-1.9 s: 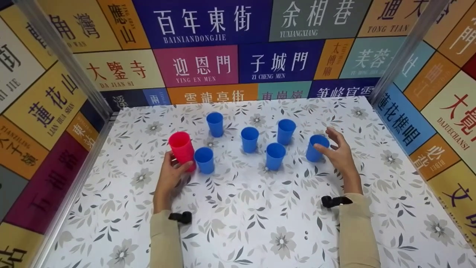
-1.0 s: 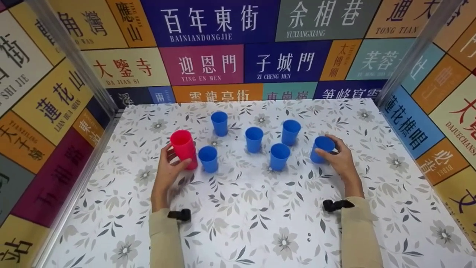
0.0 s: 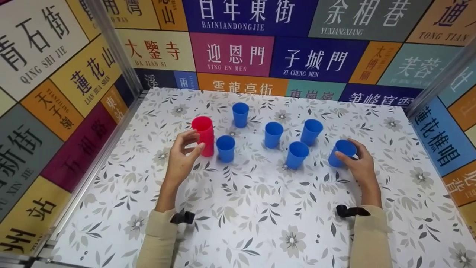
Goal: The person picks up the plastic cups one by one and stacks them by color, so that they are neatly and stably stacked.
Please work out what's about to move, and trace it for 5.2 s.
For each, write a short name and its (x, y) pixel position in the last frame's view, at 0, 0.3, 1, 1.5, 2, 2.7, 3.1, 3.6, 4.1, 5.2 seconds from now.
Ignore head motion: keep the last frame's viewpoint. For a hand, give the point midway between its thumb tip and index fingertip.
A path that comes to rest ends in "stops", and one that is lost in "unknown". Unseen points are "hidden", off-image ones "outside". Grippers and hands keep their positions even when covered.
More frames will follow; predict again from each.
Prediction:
blue plastic cup: (225, 148) (225, 148) (225, 148) (225, 148) (225, 147) (228, 149) (235, 144) (254, 137) (282, 131) (337, 127)
left hand: (205, 134) (208, 142) (223, 144) (227, 144) (230, 141) (233, 140) (240, 137) (260, 129) (288, 123) (344, 117)

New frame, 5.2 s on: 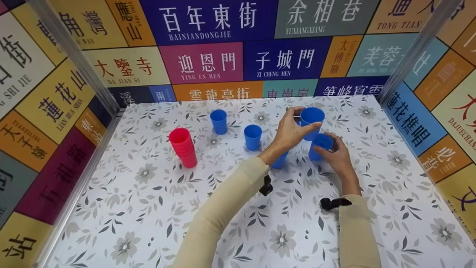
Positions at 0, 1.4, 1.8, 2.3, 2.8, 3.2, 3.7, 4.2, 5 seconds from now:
blue plastic cup: (312, 122) (322, 142) stops
blue plastic cup: (280, 162) (280, 162) (280, 162) (280, 162) (280, 162) (280, 162) (280, 162) (277, 154) (279, 148)
left hand: (315, 112) (325, 121) (314, 121) (302, 128) (294, 137) (286, 141) (284, 143) (286, 145) (288, 139)

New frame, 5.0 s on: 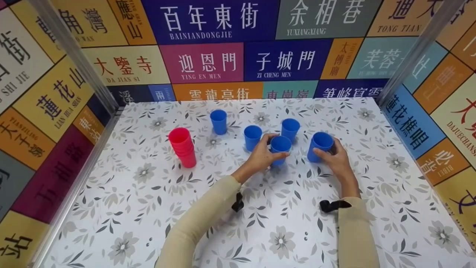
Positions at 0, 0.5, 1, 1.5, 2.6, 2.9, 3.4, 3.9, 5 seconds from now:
blue plastic cup: (280, 150) (295, 141) (312, 135) (325, 127) (323, 139) stops
left hand: (288, 140) (304, 131) (321, 125) (334, 117) (333, 123) (326, 120) (309, 117) (288, 114) (264, 121)

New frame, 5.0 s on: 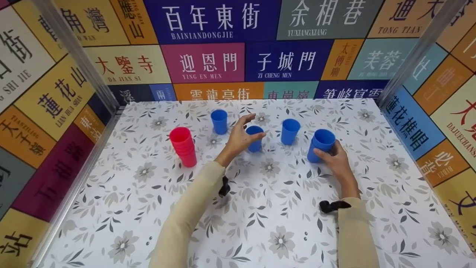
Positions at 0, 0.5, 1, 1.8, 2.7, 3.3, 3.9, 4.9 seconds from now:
blue plastic cup: (254, 138) (254, 138) (255, 138) (261, 134) (284, 121) (305, 122) (319, 117) (325, 136)
left hand: (265, 121) (263, 126) (261, 130) (268, 125) (291, 113) (312, 114) (327, 108) (325, 115)

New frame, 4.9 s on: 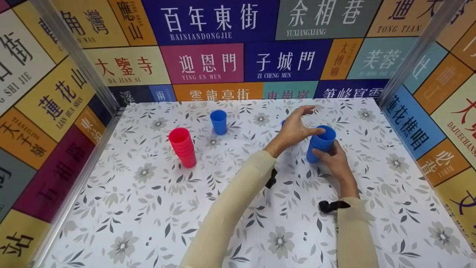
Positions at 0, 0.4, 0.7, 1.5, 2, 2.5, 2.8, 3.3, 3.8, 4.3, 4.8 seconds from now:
blue plastic cup: (219, 122) (219, 122) (219, 122) (219, 122) (219, 122) (219, 121) (219, 120) (225, 115) (240, 105) (262, 102) (284, 104)
left hand: (324, 115) (281, 103) (261, 99) (227, 103) (225, 106) (224, 112) (225, 114) (231, 110) (246, 98) (271, 96) (290, 96)

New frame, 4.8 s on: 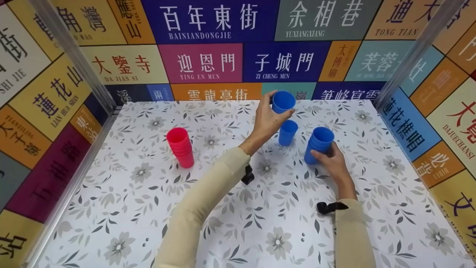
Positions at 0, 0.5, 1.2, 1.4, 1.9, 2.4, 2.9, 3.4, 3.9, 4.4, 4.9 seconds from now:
blue plastic cup: (283, 105) (311, 111) (326, 123) (326, 121) (326, 126) (324, 134) stops
left hand: (289, 97) (318, 104) (333, 115) (333, 113) (334, 115) (315, 110) (301, 114) (294, 120) (293, 123) (294, 123) (298, 121)

